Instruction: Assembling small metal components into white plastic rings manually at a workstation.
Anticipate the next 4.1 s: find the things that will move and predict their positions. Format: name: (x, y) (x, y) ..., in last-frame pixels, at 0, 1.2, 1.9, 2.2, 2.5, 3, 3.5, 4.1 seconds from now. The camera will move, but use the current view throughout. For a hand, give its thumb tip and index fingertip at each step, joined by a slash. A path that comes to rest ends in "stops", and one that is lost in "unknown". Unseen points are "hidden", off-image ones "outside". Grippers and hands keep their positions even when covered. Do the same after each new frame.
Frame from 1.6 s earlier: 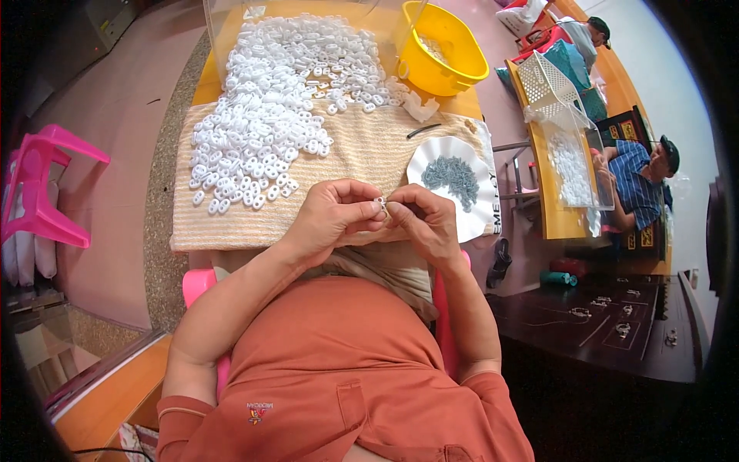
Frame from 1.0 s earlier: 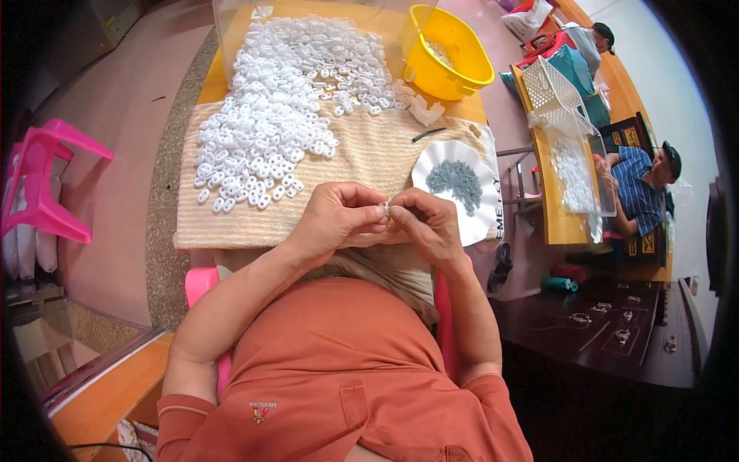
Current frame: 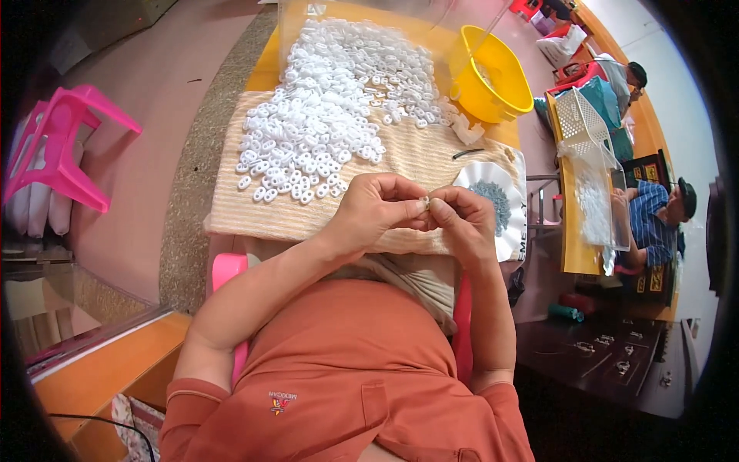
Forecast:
white plastic ring with metal insert: (426, 203) (358, 127) (372, 149) (376, 153) (376, 155) (381, 163) (389, 174) (389, 175)
white oval plastic ring: hidden hidden (375, 187) (382, 182) (385, 178) (400, 179) stops
left hand: (422, 205)/(426, 199) (348, 133)/(350, 121) (363, 152)/(366, 141) (368, 157)/(370, 147) (367, 157)/(370, 146) (375, 165)/(378, 157) (382, 175)/(384, 166) (383, 176)/(386, 166)
right hand: (434, 202)/(427, 203) (344, 195)/(342, 188) (387, 170)/(378, 160) (387, 183)/(379, 164) (389, 187)/(383, 167) (402, 188)/(399, 169) (406, 188)/(402, 174) (405, 190)/(399, 181)

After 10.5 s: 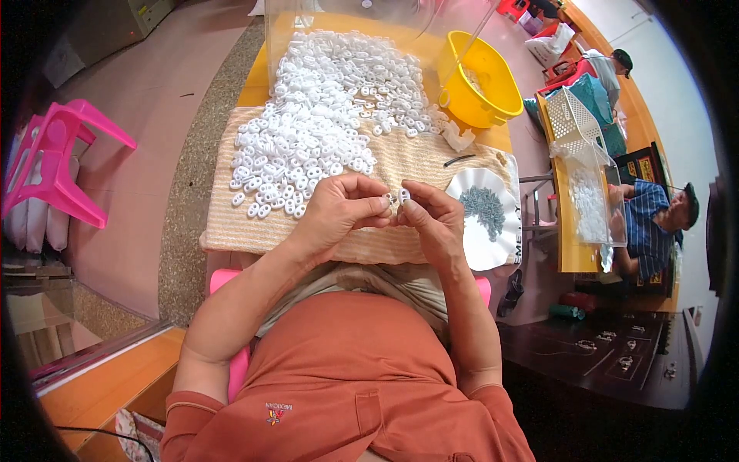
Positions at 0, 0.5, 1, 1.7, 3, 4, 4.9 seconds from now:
right hand: (407, 205)/(403, 185) (406, 205)/(402, 185) (406, 205)/(402, 186) (401, 209)/(396, 189) (398, 212)/(394, 193) (398, 215)/(392, 196) (400, 218)/(395, 200)

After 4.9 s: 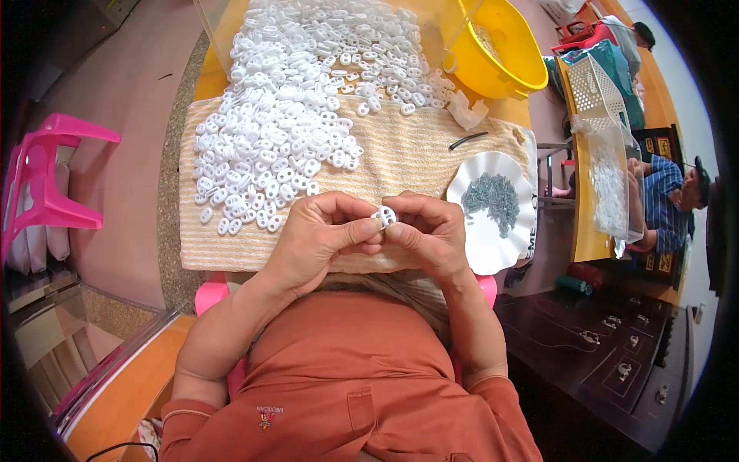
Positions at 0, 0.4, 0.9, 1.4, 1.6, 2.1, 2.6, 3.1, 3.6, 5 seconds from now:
white plastic ring with metal insert: (379, 218) (381, 220) (384, 225) (385, 233) (387, 238) (386, 237) (397, 246) (430, 204) hidden hidden
white oval plastic ring: (387, 216) (388, 219) (389, 223) (389, 232) (389, 237) (388, 236) (397, 245) (430, 204) hidden hidden
left hand: (372, 222)/(376, 213) (372, 224)/(374, 216) (378, 230)/(374, 220) (379, 235)/(369, 227) (381, 241)/(369, 229) (382, 238)/(372, 227) (386, 252)/(378, 242) (385, 234)/(381, 233) (375, 215)/(368, 215) (393, 234)/(383, 235)
right hand: (391, 228)/(385, 205) (393, 232)/(385, 207) (391, 236)/(385, 209) (391, 249)/(387, 218) (390, 254)/(388, 222) (388, 250)/(386, 225) (398, 256)/(389, 242) (435, 207)/(430, 202) (482, 90)/(482, 83) (458, 302)/(458, 295)

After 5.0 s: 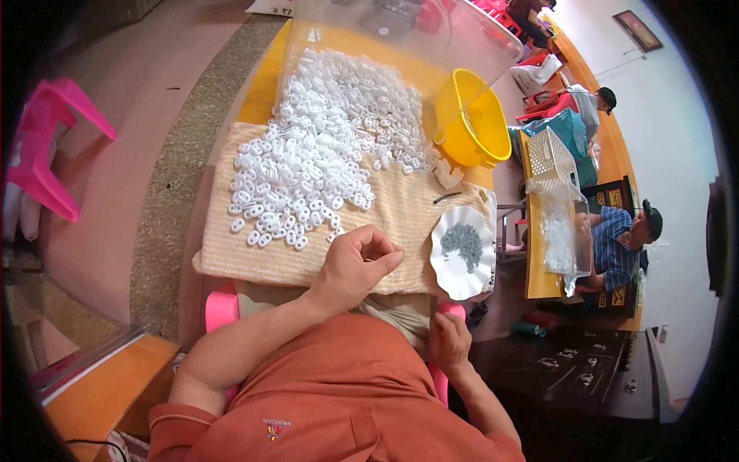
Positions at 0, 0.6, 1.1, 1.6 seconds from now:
left hand: (398, 256)/(390, 257) (377, 259)/(372, 254) (381, 259)/(376, 256) (380, 251)/(373, 249)
right hand: (434, 326)/(435, 317) (427, 346)/(427, 334) (425, 341)/(425, 330) (556, 366)/(572, 358)

